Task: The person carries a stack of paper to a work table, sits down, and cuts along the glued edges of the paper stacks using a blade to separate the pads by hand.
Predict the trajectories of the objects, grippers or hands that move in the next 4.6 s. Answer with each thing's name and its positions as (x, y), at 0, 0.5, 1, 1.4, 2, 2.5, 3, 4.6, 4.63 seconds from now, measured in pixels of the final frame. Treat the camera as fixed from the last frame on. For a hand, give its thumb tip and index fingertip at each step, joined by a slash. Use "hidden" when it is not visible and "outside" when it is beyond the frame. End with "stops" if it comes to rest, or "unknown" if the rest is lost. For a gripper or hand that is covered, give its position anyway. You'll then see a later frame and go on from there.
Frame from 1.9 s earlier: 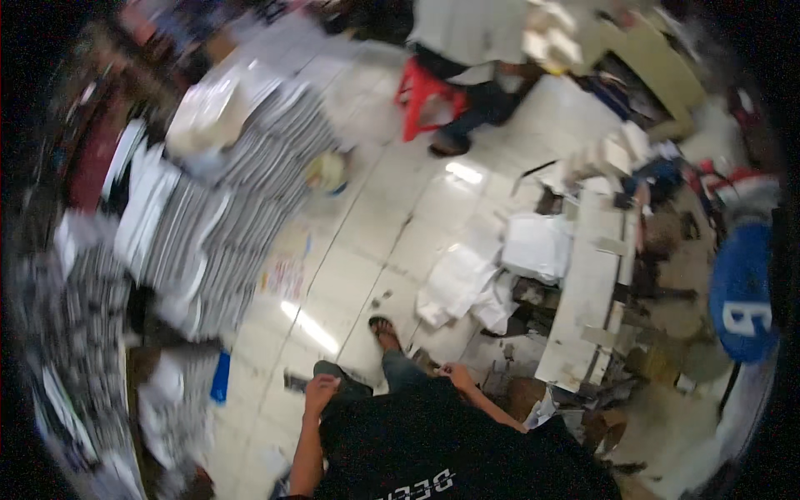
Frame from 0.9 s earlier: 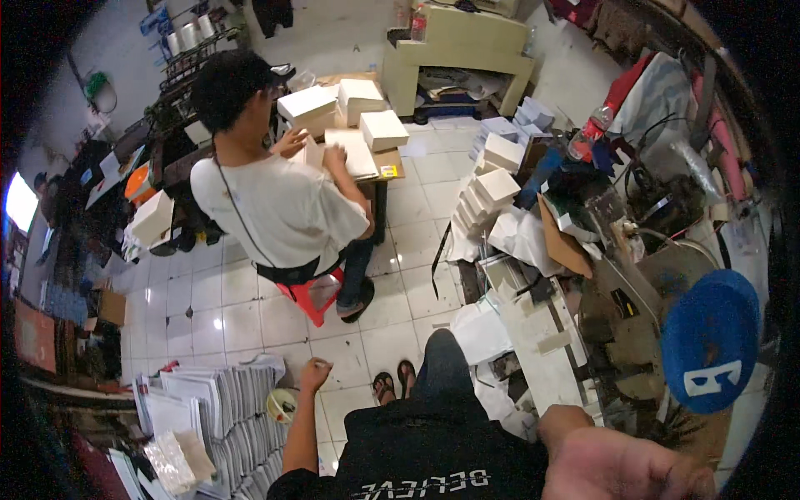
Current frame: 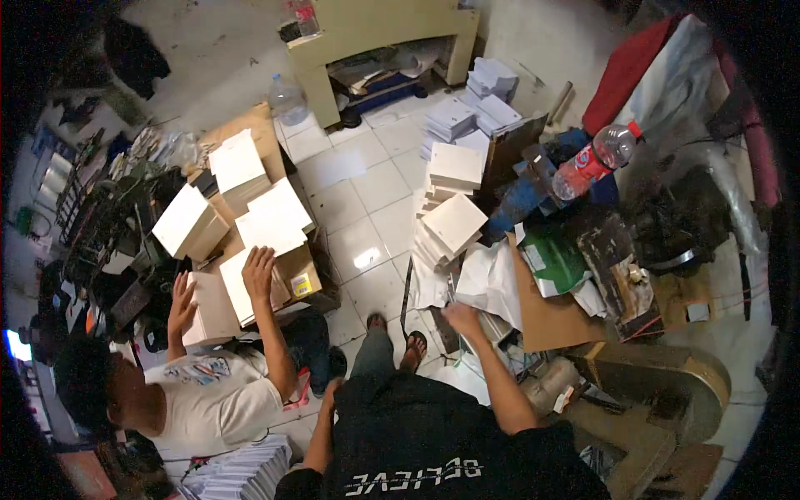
thick block of cream paper pads: (455, 167) (455, 167) (455, 167) (463, 168) (433, 176) (427, 214) (381, 310) outside outside
staggered stack of cream paper pads: (445, 189) (445, 189) (445, 189) (443, 180) (426, 172) (405, 195) (326, 275) outside outside
left hand: (354, 383)/(350, 385) (371, 269)/(362, 274) (421, 189)/(417, 204) (431, 162)/(441, 178) (399, 194)/(401, 205) (371, 238)/(378, 251) (336, 353)/(341, 336) outside outside
right hand: (449, 311)/(452, 316) (478, 329)/(466, 340) (513, 210)/(506, 214) (516, 209)/(509, 215) (507, 216)/(499, 224) (476, 204)/(469, 219) (391, 202)/(389, 219) outside outside

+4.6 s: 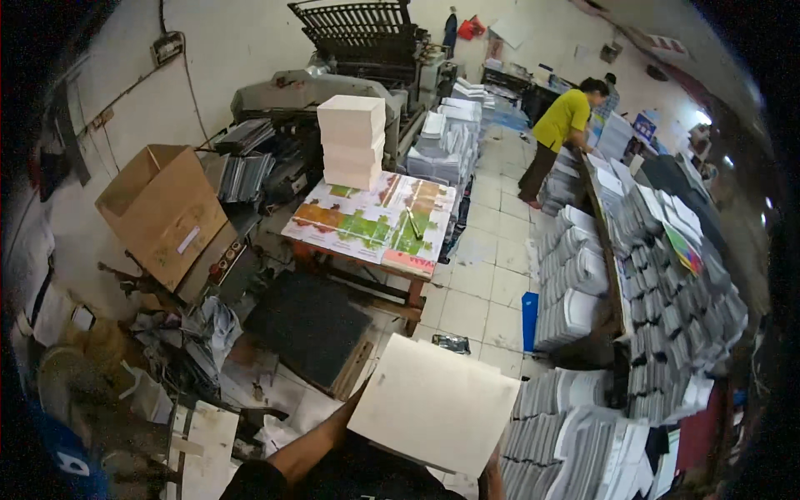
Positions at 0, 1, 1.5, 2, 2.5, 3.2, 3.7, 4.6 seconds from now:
thick block of cream paper pads: (434, 405) (443, 177) (438, 170) (438, 170) (438, 170) (438, 170) (438, 170) (436, 176)
staggered stack of cream paper pads: (455, 364) (424, 178) stops
left hand: (381, 387)/(385, 378) (410, 193)/(411, 195) (349, 244)/(343, 227) (346, 245)/(336, 226) (350, 243)/(341, 226) (335, 237)/(330, 221) (395, 322)/(405, 313) (348, 206)/(351, 201)
right hand: (494, 419)/(475, 409) (478, 210)/(464, 221) (456, 329)/(450, 335) (427, 373)/(420, 377) (433, 366)/(430, 371) (463, 339)/(477, 342) (440, 214)/(444, 225) (444, 184)/(453, 198)

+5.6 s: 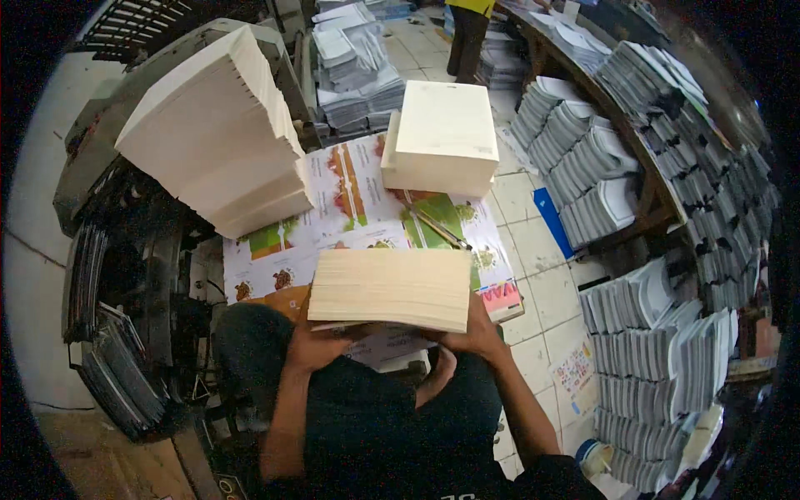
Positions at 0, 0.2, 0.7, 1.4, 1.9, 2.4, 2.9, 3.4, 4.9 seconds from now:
thick block of cream paper pads: (390, 292) (405, 299) (402, 296) (414, 301) (415, 319) (404, 288) (411, 297) (406, 310) (406, 310)
left hand: (372, 337)/(343, 264) (379, 346)/(353, 281) (377, 337)/(338, 279) (372, 317)/(336, 276) (371, 327)/(346, 287) (381, 319)/(353, 282) (378, 326)/(344, 281) (379, 333)/(360, 282) (380, 312)/(397, 278)
right hand: (427, 338)/(442, 270) (414, 338)/(465, 264) (427, 343)/(448, 277) (440, 338)/(453, 293) (452, 313)/(465, 284) (442, 336)/(451, 287) (441, 367)/(480, 245) (457, 346)/(470, 281) (444, 327)/(453, 289)

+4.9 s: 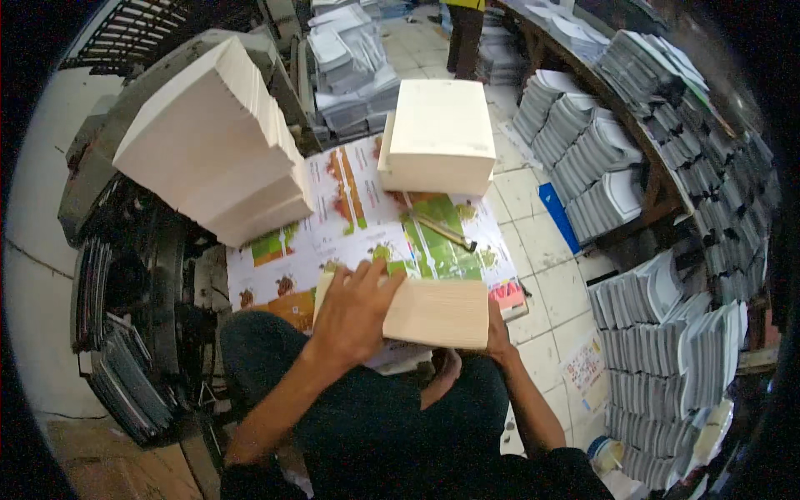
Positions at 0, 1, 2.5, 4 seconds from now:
thick block of cream paper pads: (406, 312) (410, 289) (399, 319) (392, 312)
left hand: (379, 315)/(395, 280) (385, 322)/(365, 295) (368, 367)/(307, 278) (405, 342)/(397, 269)
right hand: (448, 328)/(457, 289) (446, 335)/(460, 268) (442, 348)/(475, 266) (470, 323)/(472, 258)

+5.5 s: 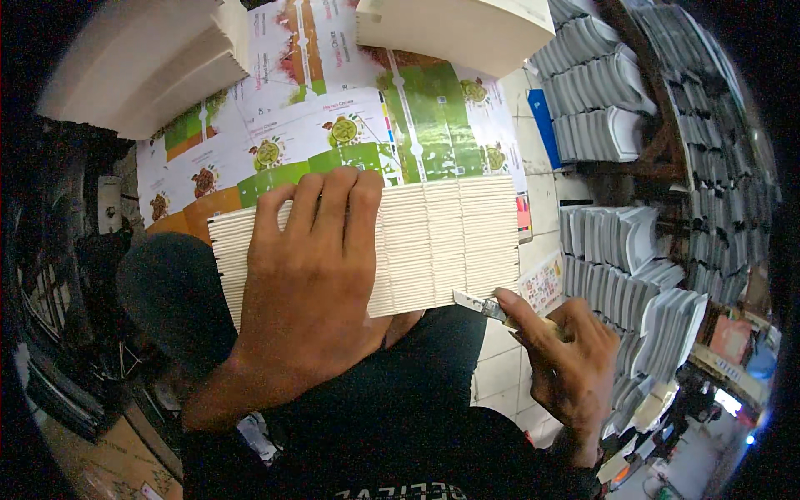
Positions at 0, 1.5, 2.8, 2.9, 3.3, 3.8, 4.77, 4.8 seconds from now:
metal utility knife: (499, 311) (495, 290) (493, 263) (493, 255) (492, 255) (488, 239) (619, 284) (595, 295)
left hand: (401, 285)/(366, 178) (394, 295)/(367, 184) (397, 292)/(366, 184) (397, 296)/(365, 189) (398, 299)/(366, 186) (395, 300)/(365, 190) (387, 282)/(357, 183) (381, 277)/(351, 177)
right hand: (523, 340)/(502, 297) (512, 337)/(494, 279) (506, 305)/(489, 251) (507, 291)/(490, 243) (511, 293)/(495, 243) (517, 285)/(493, 228) (576, 263)/(599, 212) (560, 271)/(580, 219)

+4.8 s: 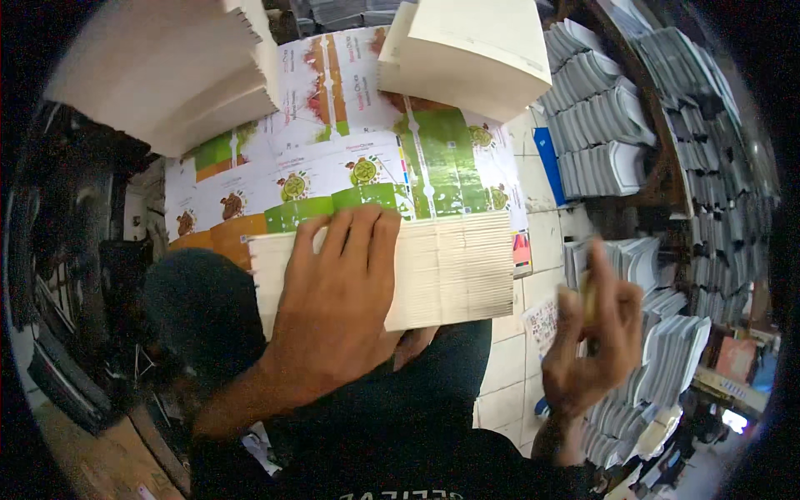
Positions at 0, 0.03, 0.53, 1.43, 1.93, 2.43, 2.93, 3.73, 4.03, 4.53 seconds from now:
metal utility knife: (589, 294) (571, 301) (449, 330) (447, 315) (456, 303) (446, 286) (448, 287) (445, 271) (443, 264) (441, 253)
left hand: (402, 305)/(380, 216) (397, 300)/(375, 211) (353, 299)/(322, 209) (356, 296)/(321, 215) (351, 296)/(322, 218) (351, 294)/(322, 217) (353, 292)/(320, 215) (352, 291)/(323, 215) (350, 290)/(320, 214) (357, 294)/(322, 215)
right hand: (568, 288)/(587, 242) (554, 296)/(570, 249) (467, 359)/(439, 324) (480, 363)/(437, 309) (478, 338)/(448, 289) (472, 326)/(439, 282) (475, 329)/(441, 277) (479, 313)/(441, 263) (478, 307)/(437, 253) (478, 297)/(443, 245)

